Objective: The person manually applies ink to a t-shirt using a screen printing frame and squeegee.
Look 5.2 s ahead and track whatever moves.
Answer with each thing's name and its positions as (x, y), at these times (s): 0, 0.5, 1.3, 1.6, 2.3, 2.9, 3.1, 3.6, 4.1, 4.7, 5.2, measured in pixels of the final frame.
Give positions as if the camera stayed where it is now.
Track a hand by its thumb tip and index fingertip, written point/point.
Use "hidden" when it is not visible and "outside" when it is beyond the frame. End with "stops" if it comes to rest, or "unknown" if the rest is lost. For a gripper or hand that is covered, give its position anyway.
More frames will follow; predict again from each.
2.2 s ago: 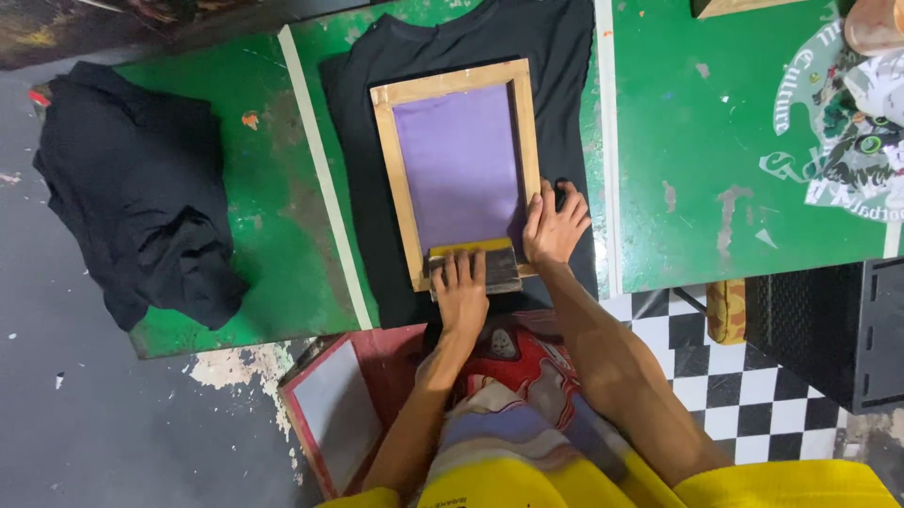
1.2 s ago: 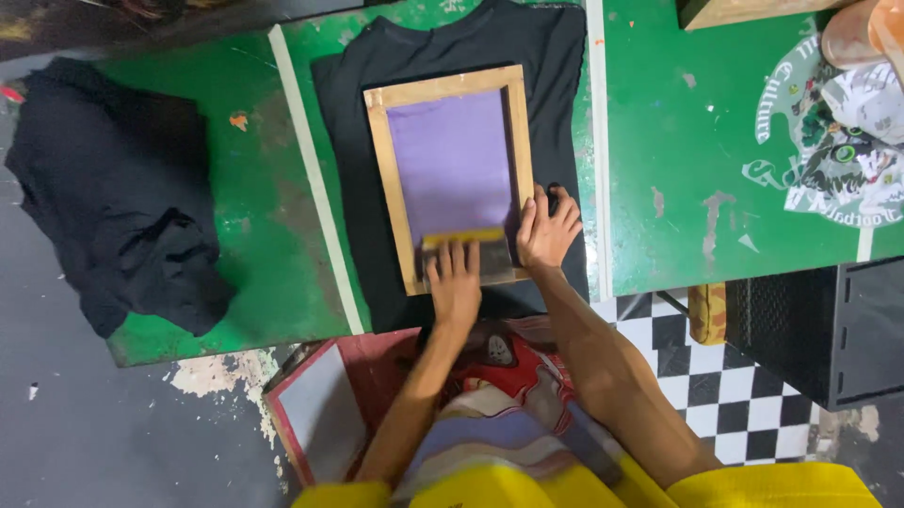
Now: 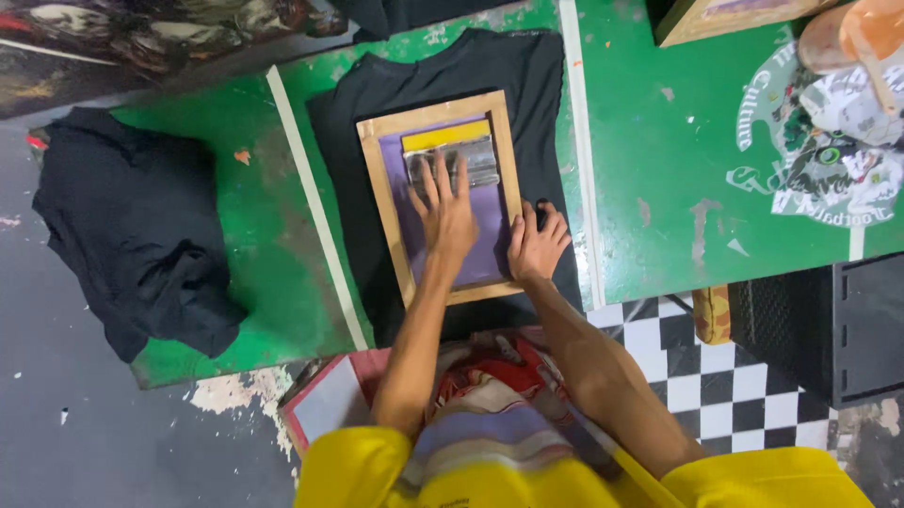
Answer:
squeegee with yellow blade: (451, 155) (443, 167) (443, 167) (443, 167) (443, 167) (443, 167) (443, 167) (443, 167) (448, 161) (448, 145) (469, 288)
left hand: (466, 214)/(459, 158) (616, 387)/(618, 349) (411, 305)/(416, 285) (405, 311)/(410, 293) (401, 324)/(407, 298) (414, 320)/(416, 305) (422, 314)/(423, 298) (449, 273)/(449, 251) (443, 199)/(459, 147) (457, 166)/(467, 125) (478, 298)/(484, 266)
right hand: (520, 220)/(525, 202) (518, 217)/(526, 202) (500, 302)/(499, 273) (499, 298)/(501, 274) (509, 314)/(514, 282) (511, 307)/(515, 282) (509, 305)/(509, 280) (535, 260)/(535, 262) (521, 228)/(525, 210) stops

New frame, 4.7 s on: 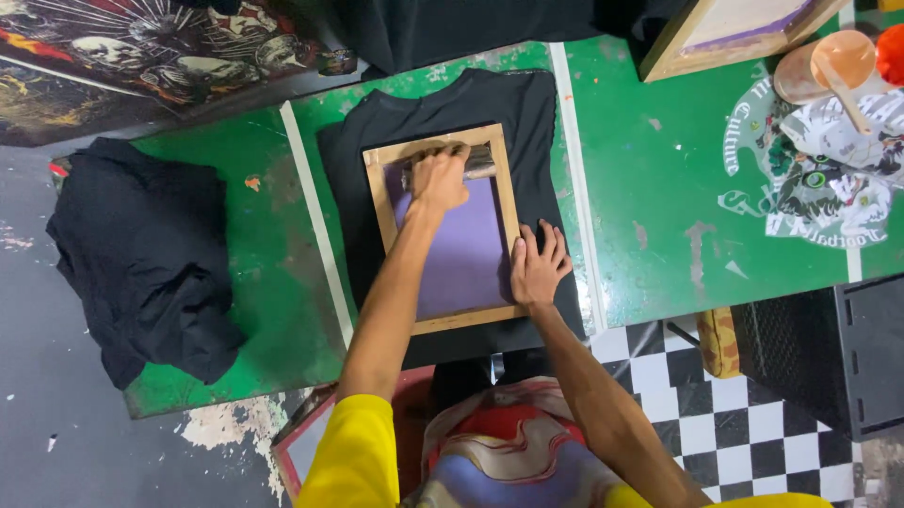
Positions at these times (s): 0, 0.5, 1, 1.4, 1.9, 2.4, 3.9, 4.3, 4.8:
squeegee with yellow blade: (449, 164) (470, 298) (454, 196) (459, 231) (463, 270) (457, 212) (470, 298) (455, 179) (473, 306)
left hand: (458, 185)/(467, 147) (480, 311)/(484, 279) (463, 203)/(467, 188) (470, 238)/(473, 211) (477, 279)/(480, 265) (468, 222)/(473, 194) (483, 311)/(486, 281) (462, 181)/(464, 153) (481, 316)/(485, 286)

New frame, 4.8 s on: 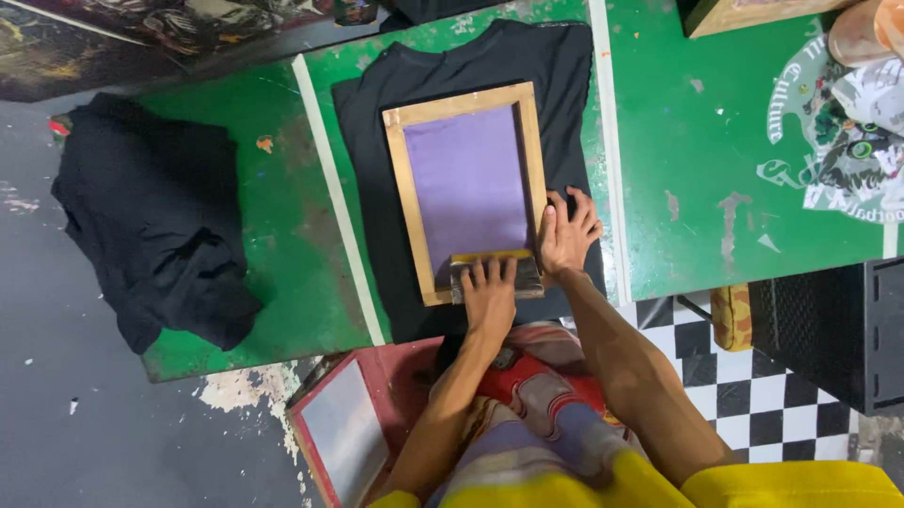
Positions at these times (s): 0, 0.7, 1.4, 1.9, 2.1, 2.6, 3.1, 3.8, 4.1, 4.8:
squeegee with yellow blade: (496, 277) (464, 153) (458, 166) stops
small wooden frame with purple screen: (468, 193) (468, 193) (468, 193) (468, 202) (465, 203) (469, 218) (471, 224) (472, 217) stops
left hand: (502, 286)/(507, 256) (465, 183)/(479, 137) (439, 291)/(428, 267) (434, 300)/(433, 283) (432, 307)/(432, 288) (430, 318)/(429, 297) (424, 320)/(422, 295) (437, 320)/(427, 295) (435, 322)/(428, 291) (417, 240)/(403, 233)
right hand: (551, 210)/(548, 196) (549, 218)/(548, 202) (538, 241)/(555, 211) (527, 293)/(527, 267) (525, 294)/(527, 270) (537, 312)/(537, 286) (531, 315)/(542, 284) (539, 279)/(554, 258) (526, 272)/(547, 253) (517, 228)/(542, 205)

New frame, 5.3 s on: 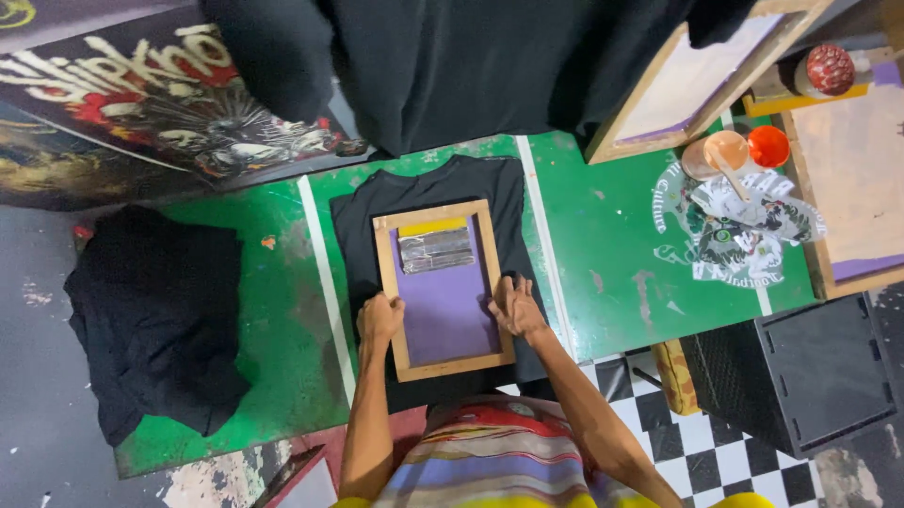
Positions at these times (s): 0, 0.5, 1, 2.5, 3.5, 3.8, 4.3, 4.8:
small wooden frame with purple screen: (444, 289) (551, 293) (647, 275) (627, 255) stops
black t-shirt: (441, 285) (441, 285) (441, 285) (441, 285) (426, 278) (431, 284) (573, 353) (710, 430)
left hand: (401, 300)/(389, 305) (512, 320)/(499, 327) (601, 287)/(584, 298) (491, 300)/(475, 297) (351, 322)/(337, 322) (358, 320)/(352, 332) (497, 319)/(475, 334) (688, 363)/(685, 365)
right hand: (489, 302)/(509, 277) (611, 292)/(619, 269) (714, 283)/(726, 268) (576, 281)/(585, 259) (502, 300)/(507, 305) (522, 307)/(525, 314) (737, 411)/(732, 408) outside

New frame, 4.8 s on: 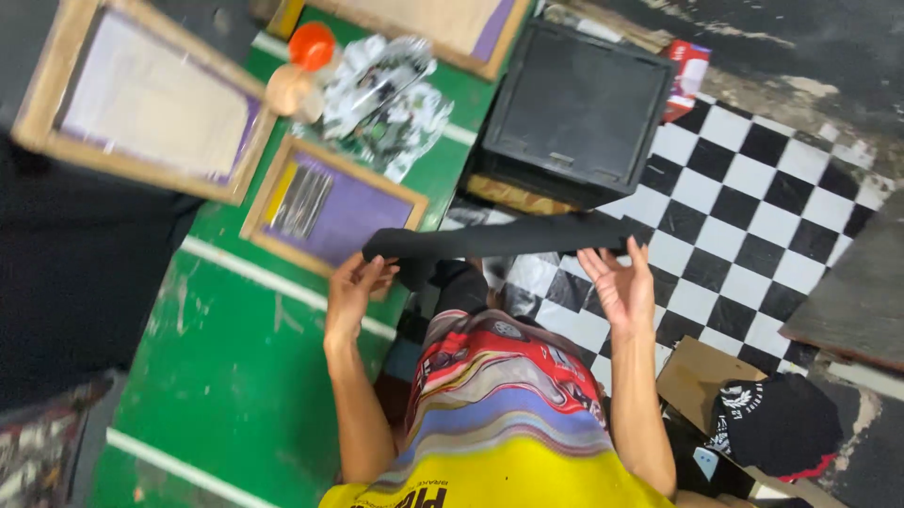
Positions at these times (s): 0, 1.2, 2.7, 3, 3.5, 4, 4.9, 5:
black t-shirt: (501, 237) (542, 96) stops
left hand: (378, 259)/(386, 257) (451, 129)/(449, 120) (317, 504)/(308, 493) outside outside outside outside outside
right hand: (629, 242)/(630, 234) (549, 80)/(541, 89) (322, 402)/(324, 402) (245, 477)/(248, 478) outside outside outside outside

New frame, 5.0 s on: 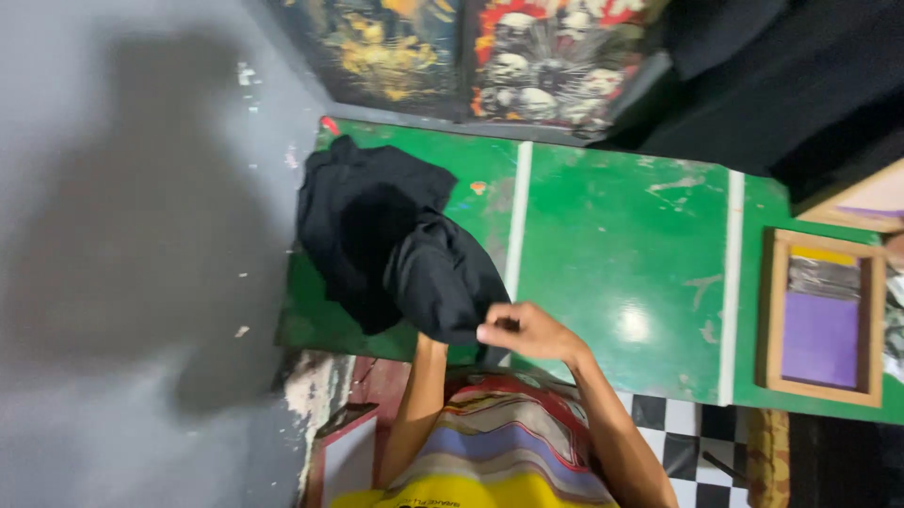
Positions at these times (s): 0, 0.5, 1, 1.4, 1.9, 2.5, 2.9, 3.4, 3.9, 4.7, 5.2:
black t-shirt: (445, 279) (630, 348) (659, 333) (704, 314) (691, 336) (693, 331) (724, 347) (700, 322) (690, 338) (676, 344) (683, 339)
left hand: (460, 277)/(465, 269) (599, 326)/(600, 314) (607, 324)/(601, 316) (727, 344)/(718, 311) (731, 324)/(718, 308) (697, 291)/(696, 272) (731, 334)/(722, 315) (687, 289)/(692, 265) (704, 341)/(691, 335) (678, 334)/(652, 330) (714, 352)/(697, 339)
right hand: (484, 322)/(493, 329) (668, 331)/(670, 309) (771, 324)/(781, 314) (699, 313)/(703, 303) (696, 323)/(697, 313) (712, 331)/(709, 333) (734, 326)/(722, 316) (738, 335)/(735, 329) (712, 350)/(710, 350) (706, 353)/(702, 350) (709, 344)/(708, 348)

